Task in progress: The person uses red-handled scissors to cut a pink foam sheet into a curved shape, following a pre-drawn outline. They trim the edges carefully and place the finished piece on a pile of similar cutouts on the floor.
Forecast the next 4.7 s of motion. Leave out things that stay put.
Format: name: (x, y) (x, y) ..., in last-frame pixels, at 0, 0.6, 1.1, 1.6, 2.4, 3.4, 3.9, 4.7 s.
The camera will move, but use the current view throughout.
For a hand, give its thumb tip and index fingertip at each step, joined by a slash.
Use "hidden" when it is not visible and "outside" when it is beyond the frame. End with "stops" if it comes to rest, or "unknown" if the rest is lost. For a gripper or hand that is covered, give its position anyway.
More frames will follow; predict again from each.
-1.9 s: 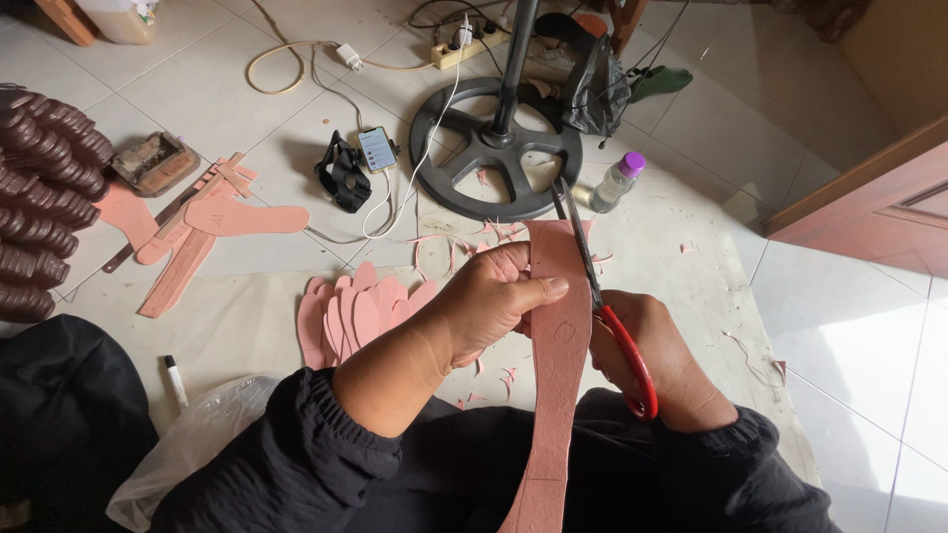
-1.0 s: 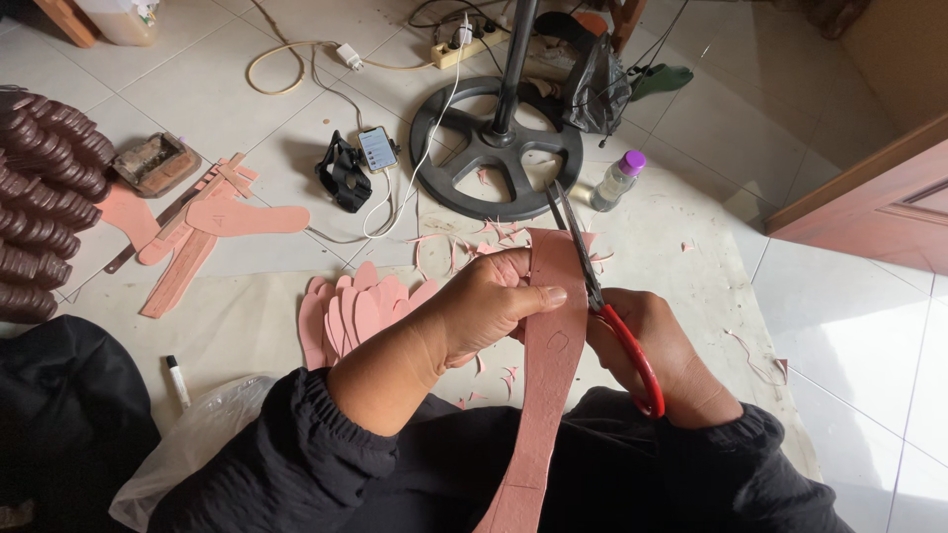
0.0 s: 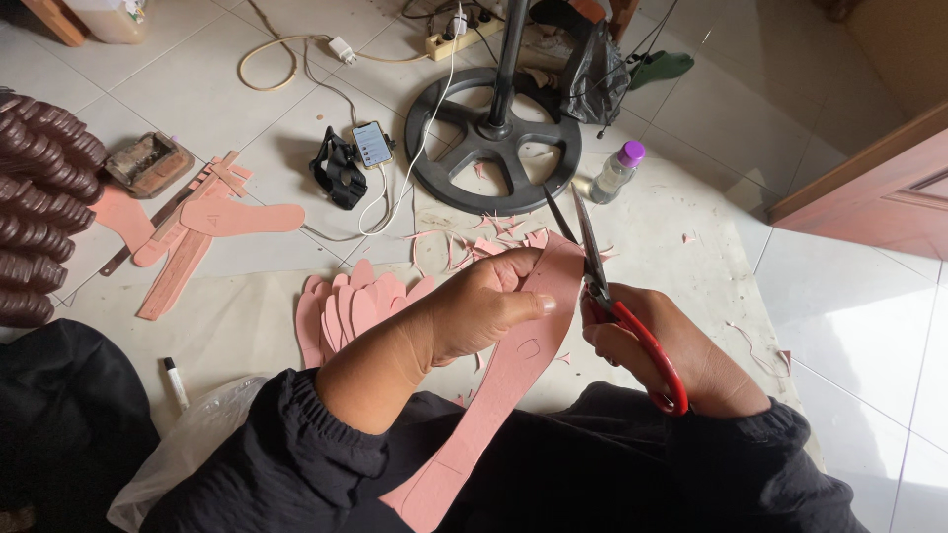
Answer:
red-handled scissors: (600, 292) (597, 291) (596, 291) (599, 290) (627, 246) (588, 257) (574, 262) (572, 256)
pink foam insole piece: (504, 382) (508, 381) (508, 381) (497, 378) (488, 378) (452, 153) (441, 193) (437, 222)
left hand: (549, 302)/(582, 270) (551, 298)/(580, 271) (550, 297)/(580, 274) (542, 294)/(575, 268) (541, 348)/(569, 328) (535, 206)/(542, 203) (543, 210)/(548, 206) (547, 217)/(557, 227)
right hand: (592, 332)/(590, 335) (590, 333)/(590, 335) (595, 333)/(589, 337) (595, 327)/(595, 336) (598, 272)/(591, 286) (558, 289)/(559, 287) (551, 300)/(546, 294) (550, 281)/(543, 291)

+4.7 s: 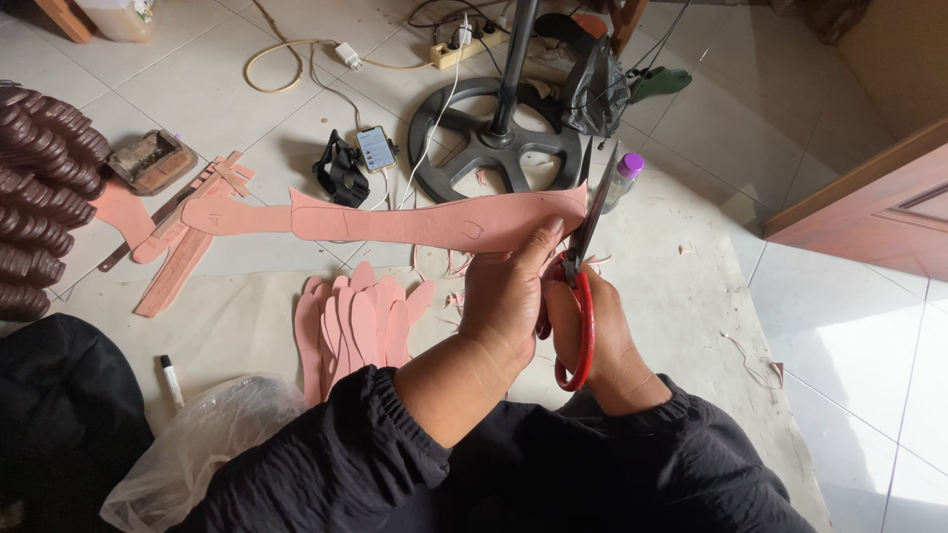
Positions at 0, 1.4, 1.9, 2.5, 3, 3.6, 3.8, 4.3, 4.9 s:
red-handled scissors: (572, 264) (581, 268) (582, 270) (583, 278) (580, 282) (580, 289) (578, 288) stops
pink foam insole piece: (441, 227) (437, 191) (439, 195) (432, 183) (437, 163) (454, 149) (453, 150) (451, 147) (465, 139)
left hand: (550, 225)/(559, 235) (544, 228)/(559, 220) (548, 229)/(563, 218) (542, 230)/(557, 224) (533, 232)/(550, 222) (537, 245)/(555, 236) (536, 243)/(562, 238) (538, 239)/(558, 234) (538, 233)/(550, 224)
right hand: (550, 288)/(543, 297) (560, 306)/(565, 307) (565, 301)/(565, 306) (571, 306)/(571, 315) (569, 315)/(578, 317) (567, 336)/(575, 336) (566, 329)/(573, 332) (570, 323)/(578, 337) (562, 322)/(566, 328)

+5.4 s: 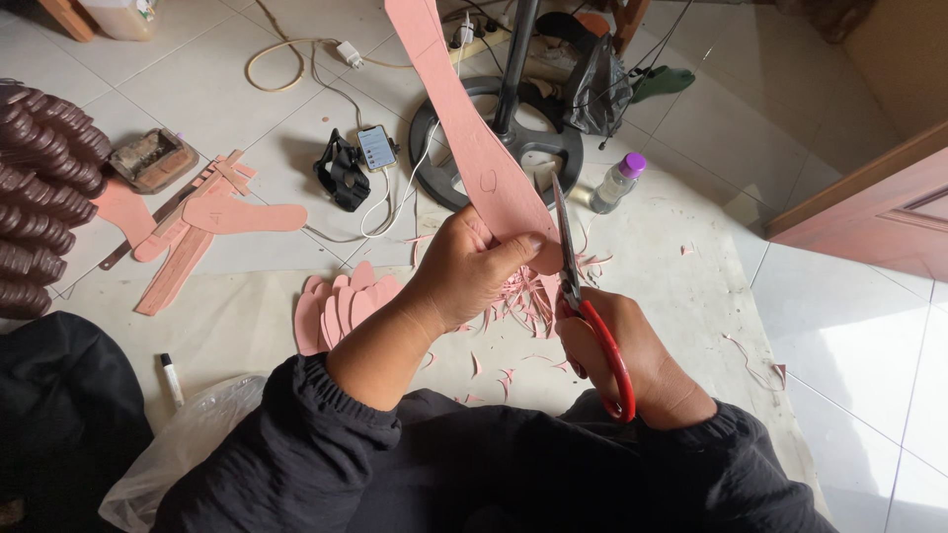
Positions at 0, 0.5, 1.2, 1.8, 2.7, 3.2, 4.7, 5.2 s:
red-handled scissors: (572, 290) (571, 297) (568, 297) (571, 296) (590, 279) (584, 282) (568, 303) (571, 307)
pink foam insole piece: (470, 139) (483, 145) (482, 142) (496, 158) (527, 180) (504, 189) (512, 216) (522, 233)
left hand: (538, 238)/(550, 234) (539, 251)/(549, 235) (538, 246)/(552, 231) (547, 264)/(561, 248) (544, 267)/(553, 251) (515, 220)/(526, 210) (522, 243)/(535, 229) (526, 256)/(541, 242)
right hand: (566, 329)/(569, 337) (560, 333)/(565, 342) (562, 328)/(571, 351) (560, 328)/(562, 343) (557, 312)/(549, 310) (566, 327)/(565, 329) (571, 335)/(574, 348) (560, 337)/(563, 337)

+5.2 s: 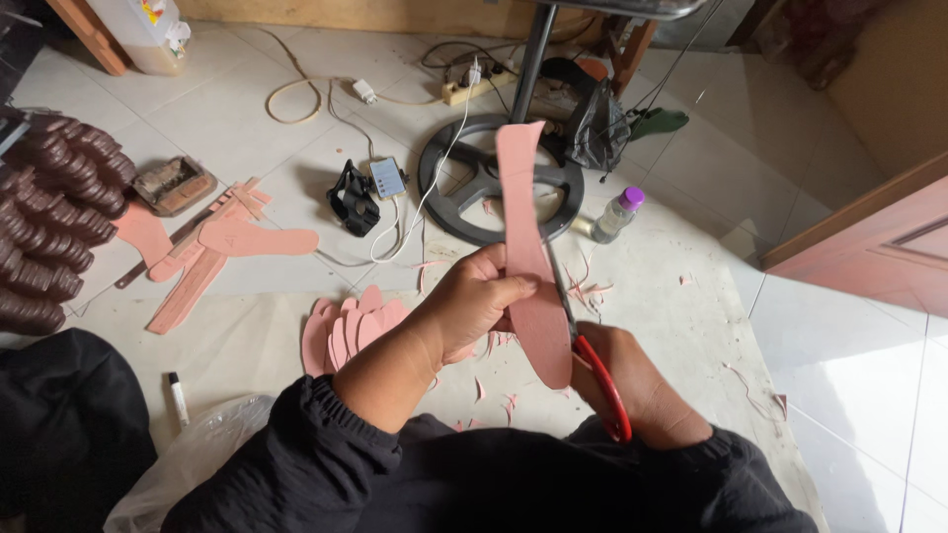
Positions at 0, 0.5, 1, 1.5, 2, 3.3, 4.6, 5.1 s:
red-handled scissors: (573, 332) (576, 329) (575, 328) (581, 327) (580, 323) (568, 304) (561, 296) (609, 293)
pink foam insole piece: (527, 259) (530, 257) (528, 259) (541, 270) (537, 272) (546, 308) (548, 310) (556, 326)
left hand: (531, 281)/(545, 268) (537, 284)/(551, 272) (537, 282)/(552, 271) (550, 293)/(567, 282) (548, 288)/(566, 280) (539, 287)/(549, 278) (543, 289)/(548, 283) (553, 301)/(552, 299)
right hand: (563, 361)/(566, 361) (561, 357)/(569, 366) (565, 360)/(574, 365) (563, 352)/(569, 356) (568, 357)/(574, 363) (560, 374)/(562, 376) (561, 362)/(559, 370) (582, 301)/(576, 323)

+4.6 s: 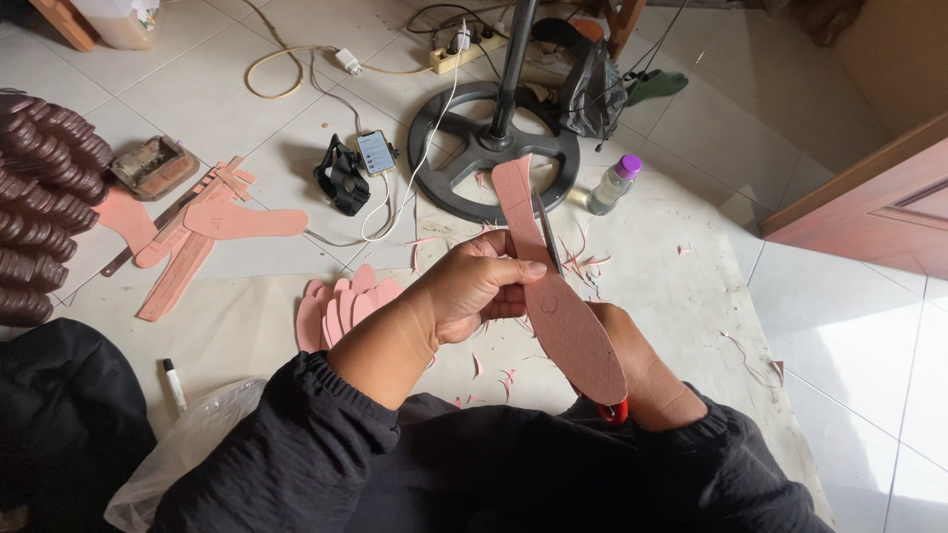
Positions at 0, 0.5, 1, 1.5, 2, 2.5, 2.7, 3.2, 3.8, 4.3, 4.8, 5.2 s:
red-handled scissors: (558, 269) (607, 265) (573, 296) (614, 264) (571, 294) (568, 294) (568, 294) (566, 297) (552, 260) (570, 294) (564, 278) (568, 288)
pink foam insole piece: (545, 284) (553, 300) (538, 313) (556, 323) (572, 351) (569, 348) (573, 347) (567, 350) (578, 344) (582, 370) (593, 364) (578, 365)
left hand: (540, 263)/(545, 257) (549, 275)/(549, 273) (514, 229)/(523, 224) (517, 226)/(519, 231) (529, 254)/(525, 255) (524, 251)/(518, 255) (526, 251)/(518, 254) (527, 252)/(523, 253) (527, 250)/(517, 253) (540, 270)/(542, 265) (539, 264)/(538, 262) (536, 260)/(543, 255)
right hand: (559, 337)/(557, 345) (579, 274)/(574, 296) (547, 330)/(549, 328) (580, 290)/(575, 301) (554, 349)/(551, 332) (556, 353)/(560, 334) (553, 350)/(553, 336) (553, 343)/(550, 343) (554, 335)/(550, 341) (558, 346)/(568, 344) (561, 333)/(567, 332) (560, 329)/(567, 330)

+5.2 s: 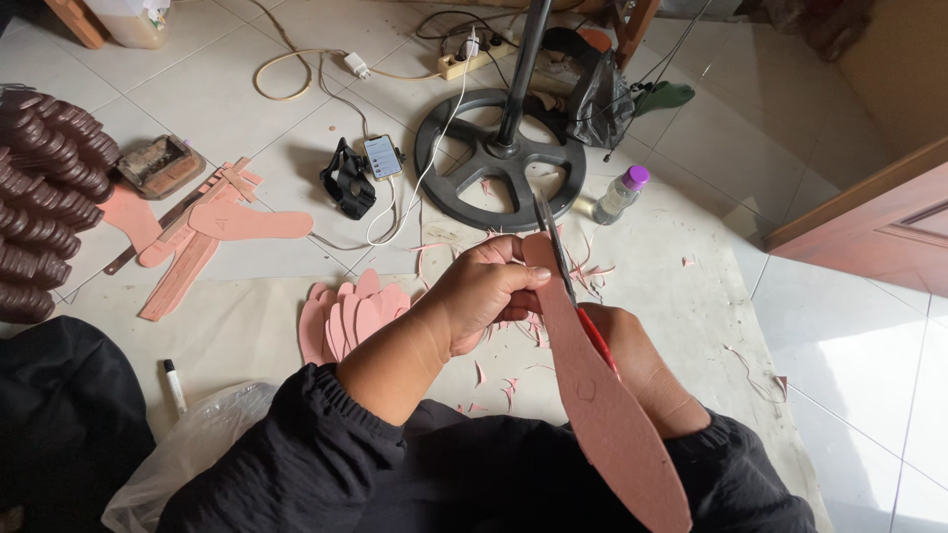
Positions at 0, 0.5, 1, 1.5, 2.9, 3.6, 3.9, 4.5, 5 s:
red-handled scissors: (573, 299) (571, 307) (578, 307) (578, 311) (576, 311) (588, 302) (592, 297) (580, 307) (606, 290)
pink foam insole piece: (584, 378) (575, 398) (584, 401) (576, 403) (539, 399) (527, 392) (489, 385) (482, 390) (514, 377)
left hand: (543, 270)/(550, 266) (539, 270)/(569, 271) (551, 261)/(571, 273) (551, 261)/(569, 280) (553, 277)/(574, 286) (549, 268)/(556, 282) (546, 263)/(562, 272) (550, 261)/(560, 279) (542, 241)/(551, 254)
right hand: (565, 340)/(572, 341) (547, 345)/(552, 335) (554, 349)/(560, 335) (560, 337)/(562, 339) (570, 350)/(563, 333) (580, 339)/(579, 346) (576, 331)/(575, 329) (571, 346)/(574, 342) (579, 308)/(565, 319)

